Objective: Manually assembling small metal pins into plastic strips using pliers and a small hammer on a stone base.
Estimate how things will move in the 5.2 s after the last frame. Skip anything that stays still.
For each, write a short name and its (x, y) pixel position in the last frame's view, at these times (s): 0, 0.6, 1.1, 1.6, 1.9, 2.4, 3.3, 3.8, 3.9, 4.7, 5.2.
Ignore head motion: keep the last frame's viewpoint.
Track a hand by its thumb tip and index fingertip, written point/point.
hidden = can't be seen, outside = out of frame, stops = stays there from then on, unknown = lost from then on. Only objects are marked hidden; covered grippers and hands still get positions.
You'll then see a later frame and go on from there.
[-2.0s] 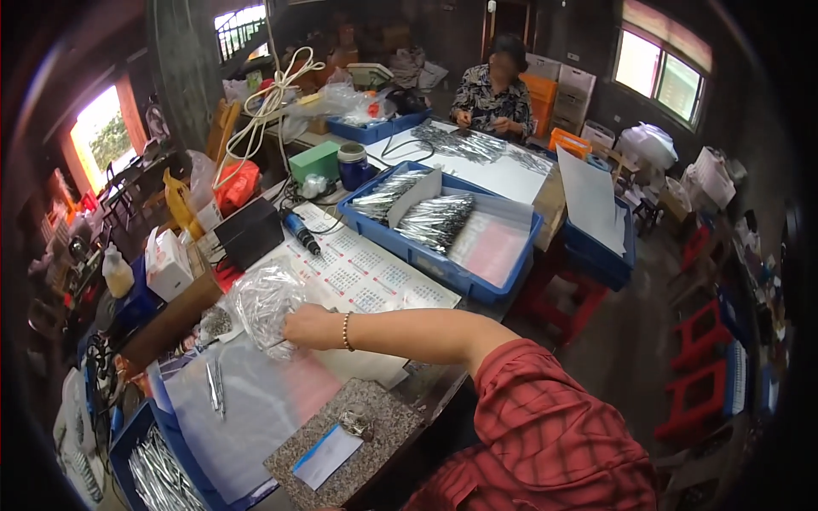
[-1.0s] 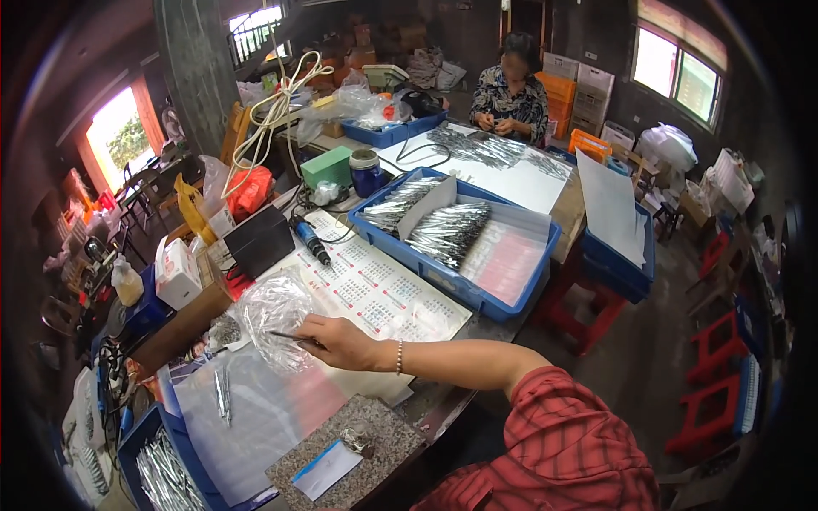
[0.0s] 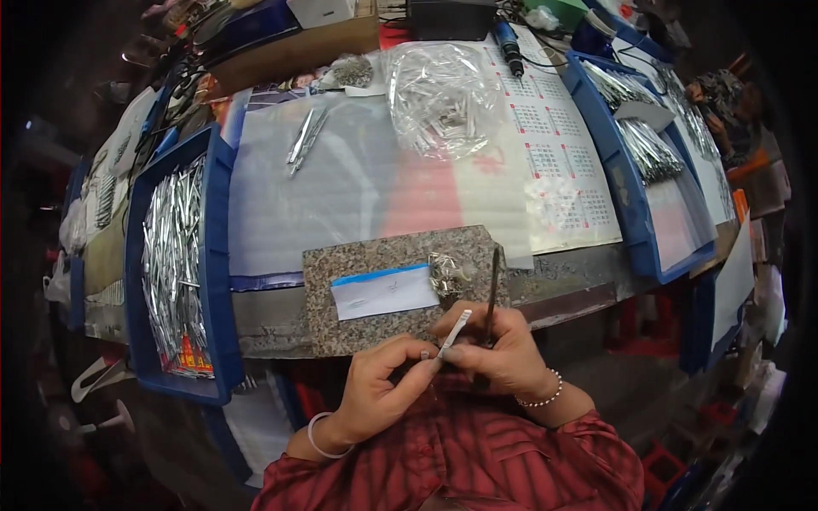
dark-handled screwdriver-like tool: (488, 322) (474, 380) (450, 408) (415, 414) (406, 418) (391, 424) (384, 294) (505, 267) (509, 295) (434, 286) (471, 278)
slim silver metal piece: (436, 364) (410, 366) (396, 357) (369, 363) (383, 391) (361, 390) (323, 315) (329, 328) (342, 328) (324, 320) (327, 324)
thin white plastic strip: (454, 332) (423, 363) hidden hidden hidden hidden hidden hidden hidden hidden hidden
left hand: (434, 366)/(433, 359) (385, 338)/(407, 339) (381, 344)/(400, 339) (367, 357)/(376, 353) (374, 387)/(387, 390) (353, 392)/(362, 392) (301, 326)/(312, 327) (302, 345)/(308, 337) (314, 346)/(318, 333) (303, 341)/(303, 336) (302, 338)/(308, 338)
right hand: (450, 344)/(440, 326) (443, 382)/(425, 354) (425, 377)/(406, 359) (417, 395)/(398, 378) (423, 411)/(414, 393) (399, 405)/(381, 386) (375, 290)/(368, 278) (526, 246)/(490, 247) (515, 251)/(499, 241) (423, 298)/(421, 278) (447, 281)/(446, 248)

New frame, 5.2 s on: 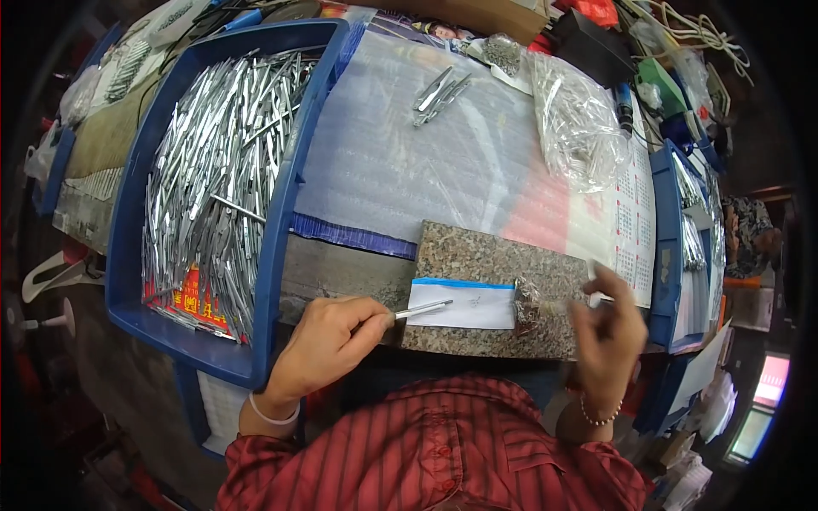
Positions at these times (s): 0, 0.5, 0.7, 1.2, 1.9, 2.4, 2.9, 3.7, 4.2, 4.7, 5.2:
dark-handled screwdriver-like tool: (601, 313) (526, 368) (545, 365) (587, 345) (524, 341) (495, 331) (510, 338) (531, 348) (520, 342) (601, 361) (599, 361)
slim silver metal piece: (417, 310) (419, 313) (420, 313) (432, 316) (443, 312) (421, 311) hidden hidden (432, 314) (457, 307) (446, 314)
left hand: (382, 320)/(381, 320) (394, 319)/(391, 323) (389, 319)/(387, 325) (405, 347)/(407, 327) (414, 326)/(426, 305) (399, 319)/(403, 308) (391, 314)/(393, 308) (398, 321)/(404, 310) (411, 321)/(414, 311) (407, 323)/(415, 311) (397, 328)/(400, 321)
right hand: (577, 308)/(585, 279) (470, 358)/(475, 321) (479, 347)/(479, 319) (602, 351)/(544, 319) (472, 337)/(477, 315) (445, 337)/(450, 315) (430, 333)/(444, 316) (490, 342)/(473, 318) (495, 336)/(474, 317) (615, 392)/(569, 320) (596, 358)/(554, 328)

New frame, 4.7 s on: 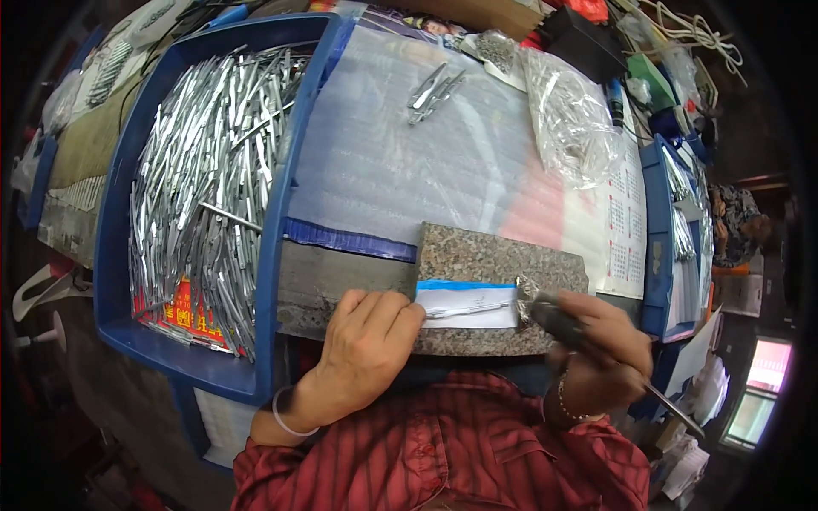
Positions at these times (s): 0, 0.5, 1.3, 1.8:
dark-handled screwdriver-like tool: (606, 358) (601, 356) (535, 353) (511, 359)
slim silver metal piece: (458, 310) (447, 318) (455, 381) (433, 394)
left hand: (408, 329)/(415, 316) (398, 334)/(402, 328) (404, 398)/(410, 395) (407, 408)/(410, 397)
right hand: (621, 386)/(572, 319) (600, 354)/(555, 326) (493, 369)/(487, 359) (466, 385)/(462, 379)

